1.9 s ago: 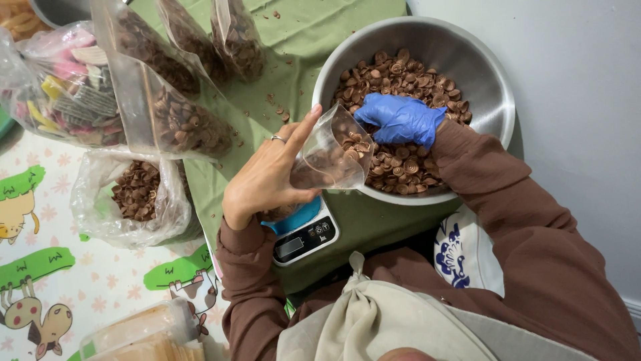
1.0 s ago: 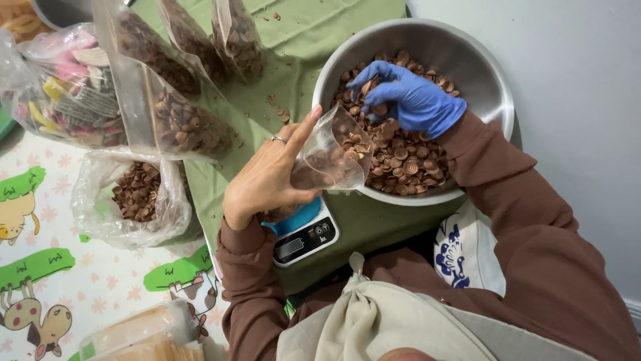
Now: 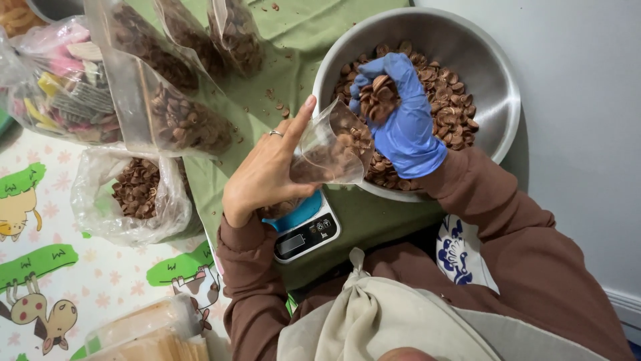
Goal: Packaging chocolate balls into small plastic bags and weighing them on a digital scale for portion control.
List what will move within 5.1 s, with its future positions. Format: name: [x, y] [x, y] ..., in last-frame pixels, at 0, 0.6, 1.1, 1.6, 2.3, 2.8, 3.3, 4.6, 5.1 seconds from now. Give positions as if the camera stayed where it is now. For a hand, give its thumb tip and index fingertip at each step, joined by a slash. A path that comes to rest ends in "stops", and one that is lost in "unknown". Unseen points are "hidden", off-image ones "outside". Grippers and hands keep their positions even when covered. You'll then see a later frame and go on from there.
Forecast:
clear zip bag of chocolate cereal: [320, 156] [320, 158] [320, 161] [319, 159] [312, 160] [304, 155] [242, 194] [302, 146] [327, 142]
handful of chocolate cereal pieces: [378, 98] [356, 123] hidden hidden hidden hidden hidden hidden hidden
left hand: [313, 183]/[310, 102] [313, 187]/[312, 103] [316, 188]/[309, 103] [313, 188]/[308, 103] [311, 186]/[295, 102] [305, 179]/[272, 101] [241, 224]/[162, 121] [302, 158]/[276, 80] [331, 167]/[307, 87]
right hand: [390, 61]/[369, 70] [380, 80]/[370, 62] [360, 95]/[345, 90] [392, 137]/[372, 121] [359, 134]/[371, 144] [349, 122]/[356, 138] [315, 201]/[287, 174] [386, 155]/[372, 104] [394, 164]/[360, 132]

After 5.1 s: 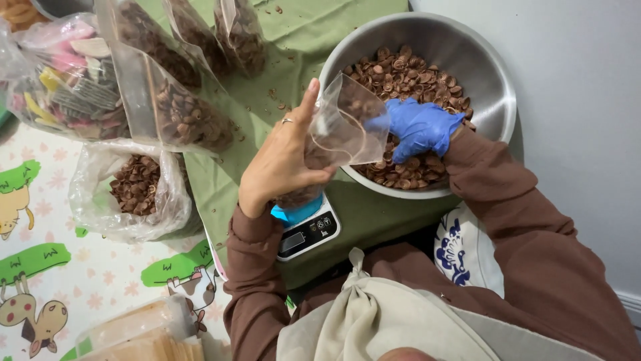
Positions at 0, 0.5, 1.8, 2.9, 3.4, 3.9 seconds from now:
clear zip bag of chocolate cereal: [330, 138] [337, 146] stops
handful of chocolate cereal pieces: hidden hidden hidden [396, 103] [414, 80] [395, 100]
left hand: [334, 164]/[313, 83] [326, 168]/[338, 97] [346, 185]/[334, 93] [349, 183]/[331, 91] stops
right hand: [394, 163]/[360, 132] [384, 166]/[361, 139] [364, 170]/[354, 135] [385, 120]/[377, 104] [410, 96]/[409, 79] [394, 116]/[382, 104]

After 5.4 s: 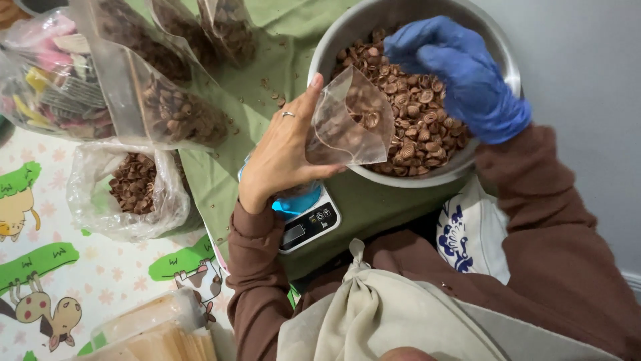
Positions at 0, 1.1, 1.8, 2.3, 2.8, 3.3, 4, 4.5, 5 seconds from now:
handful of chocolate cereal pieces: hidden hidden hidden hidden hidden hidden hidden [387, 100] [406, 72]
right hand: [419, 60]/[398, 48] [403, 116]/[398, 110] [442, 85]/[438, 78] [415, 94]/[404, 85] [407, 111]/[389, 84] [395, 128]/[389, 103] [397, 130]/[374, 119] [376, 124]/[369, 114] [402, 56]/[386, 57]

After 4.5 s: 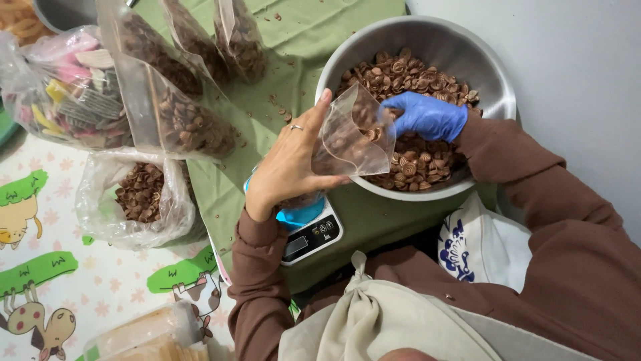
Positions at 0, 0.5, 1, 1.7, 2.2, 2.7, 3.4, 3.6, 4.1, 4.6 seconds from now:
handful of chocolate cereal pieces: [391, 116] [409, 90] [422, 85] [424, 87] [408, 95] [375, 120] hidden hidden hidden hidden
right hand: [380, 138]/[373, 129] [405, 76]/[391, 76] [432, 51]/[399, 71] [439, 55]/[406, 63] [426, 60]/[396, 68] [414, 76]/[380, 78] [418, 78]/[405, 74] [416, 77]/[402, 62] [388, 113]/[381, 71] [393, 97]/[391, 87]

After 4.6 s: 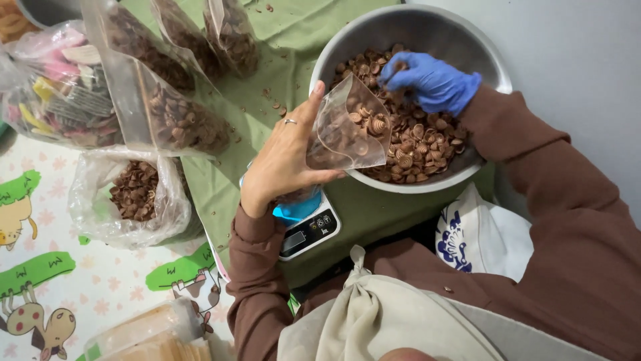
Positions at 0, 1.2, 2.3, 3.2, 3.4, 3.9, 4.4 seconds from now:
clear zip bag of chocolate cereal: [335, 138] [337, 140] [259, 168] [246, 189] [245, 187] [276, 206] [292, 226]
handful of chocolate cereal pieces: [400, 84] [371, 116] hidden hidden hidden hidden hidden
left hand: [344, 174]/[319, 88] [339, 169]/[314, 87] [291, 199]/[249, 150] [278, 234]/[243, 178] [267, 230]/[225, 156] [238, 202]/[242, 189] [297, 187]/[297, 188]
right hand: [386, 87]/[385, 77] [399, 87]/[381, 97] [276, 213]/[257, 128] [277, 225]/[256, 176] [263, 219]/[248, 158] [292, 175]/[276, 170] [305, 218]/[301, 183]

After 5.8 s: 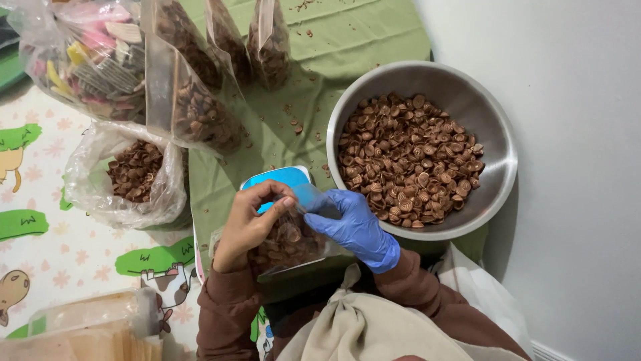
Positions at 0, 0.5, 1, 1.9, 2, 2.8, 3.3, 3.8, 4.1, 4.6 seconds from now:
clear zip bag of chocolate cereal: [282, 236] [280, 233] [279, 241] [280, 246] [280, 246] [278, 242] [282, 245] [272, 237] [266, 234] [263, 238]
left hand: [294, 198]/[295, 196] [297, 202]/[296, 200] [285, 210]/[283, 212] [290, 225]/[289, 225] [289, 223]/[289, 226] [276, 211]/[276, 213] [290, 220]/[288, 218] [270, 208]/[273, 214] [250, 201]/[254, 206] [248, 203]/[251, 208]
right hand: [300, 217]/[302, 208] [299, 211]/[301, 205] [295, 225]/[297, 218] [291, 231]/[293, 228] [291, 230]/[294, 227] [292, 227]/[296, 224] [289, 223]/[291, 222] [302, 235]/[304, 234] [309, 237]/[319, 237] [310, 242]/[323, 247]

